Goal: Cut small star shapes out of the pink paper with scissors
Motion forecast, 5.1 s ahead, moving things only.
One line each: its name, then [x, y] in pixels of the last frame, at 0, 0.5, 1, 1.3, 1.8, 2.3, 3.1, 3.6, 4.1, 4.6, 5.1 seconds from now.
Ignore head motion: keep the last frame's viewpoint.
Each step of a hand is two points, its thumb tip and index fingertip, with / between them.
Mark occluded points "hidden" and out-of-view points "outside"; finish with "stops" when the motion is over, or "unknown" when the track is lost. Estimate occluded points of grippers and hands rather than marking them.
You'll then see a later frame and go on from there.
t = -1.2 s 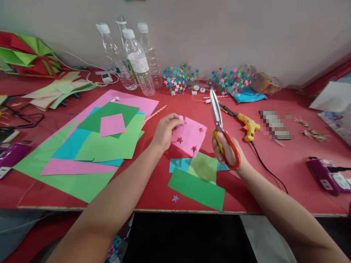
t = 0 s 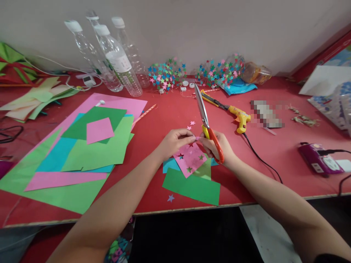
red and yellow handled scissors: [207, 129] [208, 128] [207, 129] [204, 132] [201, 138] [199, 140] stops
small pink paper star: [197, 138] [196, 138] [196, 138] [180, 120] [169, 113] [173, 115] stops
left hand: [197, 139]/[196, 142] [197, 139]/[195, 141] [196, 138]/[192, 138] [178, 122]/[176, 122] [166, 114]/[165, 117] [170, 116]/[171, 119] stops
right hand: [198, 140]/[204, 143] [198, 140]/[203, 143] [197, 138]/[204, 145] [195, 141]/[206, 145] [195, 149]/[208, 151] [193, 151]/[209, 153] [191, 148]/[205, 155] [194, 152]/[207, 155] [193, 149]/[207, 155] stops

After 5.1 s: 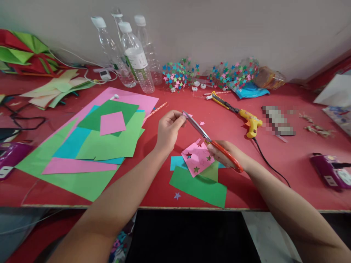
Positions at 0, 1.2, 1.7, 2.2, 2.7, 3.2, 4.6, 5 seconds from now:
red and yellow handled scissors: [210, 141] [209, 140] [209, 140] [208, 140] [207, 140] [214, 133] [221, 128] [214, 130]
small pink paper star: [187, 115] [187, 115] [187, 113] [186, 113] [186, 113] [188, 119] [168, 121] [168, 121]
left hand: [184, 116]/[184, 119] [184, 117]/[184, 121] [186, 117]/[187, 123] [185, 117]/[186, 124] [185, 117]/[186, 124] [188, 120]/[188, 127] [199, 141]/[195, 136] [198, 150]/[198, 142]
right hand: [203, 147]/[215, 155] [203, 146]/[212, 156] [204, 145]/[212, 157] [202, 144]/[212, 156] [200, 147]/[210, 158] [206, 138]/[213, 148] [215, 134]/[220, 138] [210, 138]/[219, 141]

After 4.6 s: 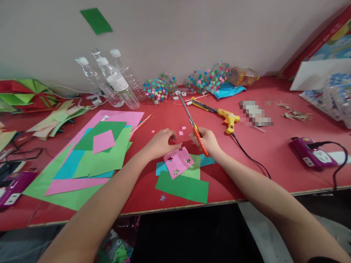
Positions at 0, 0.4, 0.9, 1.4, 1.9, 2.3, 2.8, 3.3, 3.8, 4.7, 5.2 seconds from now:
red and yellow handled scissors: [195, 129] [190, 132] [189, 134] [188, 133] [202, 126] [199, 126] [196, 127] [193, 130] [189, 136] [182, 142] [181, 142]
pink paper with star cutouts: [179, 161] [180, 160] [178, 155] [177, 155] [178, 132] [176, 134] [174, 135] [174, 134] [147, 123] [151, 125] [150, 124]
left hand: [179, 145]/[176, 141] [179, 153]/[179, 146] [177, 141]/[175, 136] [175, 138]/[176, 134] [181, 141]/[185, 137] [179, 140]/[181, 146] [179, 144]/[181, 149] [178, 138]/[176, 148] [156, 124]/[157, 129] [160, 127]/[165, 132] [159, 127]/[164, 132]
right hand: [190, 136]/[196, 139] [188, 140]/[196, 142] [185, 142]/[193, 145] [186, 146]/[192, 146] [190, 135]/[192, 144] [188, 136]/[190, 147] [188, 140]/[194, 144] [185, 137]/[194, 144] [181, 146]/[195, 146] [175, 151]/[191, 155] [173, 151]/[190, 154]

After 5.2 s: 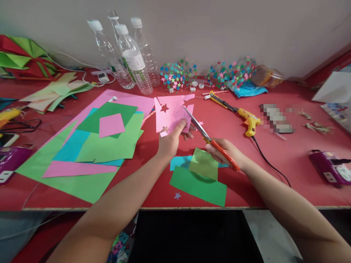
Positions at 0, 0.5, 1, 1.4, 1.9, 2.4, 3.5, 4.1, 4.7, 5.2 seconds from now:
pink paper with star cutouts: [174, 114] [174, 115] [174, 115] [174, 115] [175, 115] [176, 113] [178, 110] [181, 118] stops
left hand: [185, 119]/[189, 125] [186, 119]/[188, 126] [185, 118]/[188, 126] [185, 119]/[188, 125] [185, 119]/[188, 126] [184, 118]/[187, 125] [176, 113]/[173, 112] [188, 119]/[187, 123] [188, 119]/[186, 127] [187, 119]/[185, 127]
right hand: [201, 148]/[215, 153] [201, 148]/[215, 153] [201, 147]/[215, 153] [201, 146]/[213, 154] [201, 146]/[213, 153] [208, 141]/[214, 153] [211, 139]/[215, 153] [212, 139]/[216, 155] [206, 139]/[210, 153] [205, 140]/[213, 152]

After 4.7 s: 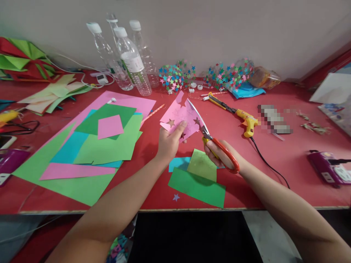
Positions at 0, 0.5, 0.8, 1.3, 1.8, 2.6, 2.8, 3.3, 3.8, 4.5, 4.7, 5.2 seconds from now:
red and yellow handled scissors: [208, 135] [209, 135] [210, 134] [212, 132] [208, 136] [208, 136] [207, 136] [207, 139] [206, 139] [208, 138] [205, 142] [205, 143]
pink paper with star cutouts: [180, 119] [180, 118] [179, 117] [184, 108] [174, 112] [172, 112] [173, 112] [170, 105] [177, 103] [181, 99] [183, 102] [181, 103]
left hand: [186, 120]/[185, 128] [185, 120]/[184, 128] [184, 119]/[182, 124] [186, 119]/[193, 128] [182, 116]/[183, 117] [183, 118]/[178, 120] [182, 118]/[179, 118] [181, 116]/[178, 119] [180, 118]/[175, 122] [184, 117]/[183, 123] [182, 116]/[180, 120] [181, 117]/[180, 123]
right hand: [205, 140]/[209, 154] [203, 141]/[212, 153] [204, 139]/[214, 152] [205, 137]/[213, 150] [201, 141]/[210, 151] [202, 142]/[211, 153] [203, 143]/[209, 155] [201, 145]/[208, 157] [200, 145]/[207, 156] [201, 144]/[208, 155] [199, 147]/[207, 156] [201, 149]/[206, 159]

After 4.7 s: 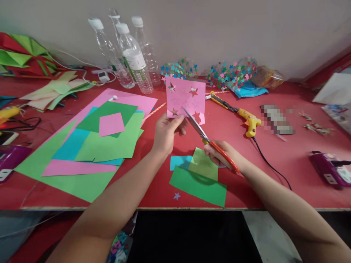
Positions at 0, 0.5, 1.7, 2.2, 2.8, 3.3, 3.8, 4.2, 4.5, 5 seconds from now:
pink paper with star cutouts: [185, 100] [184, 101] [183, 102] [183, 103] [183, 103] [182, 104] [183, 105] [174, 106] [174, 108] [173, 111]

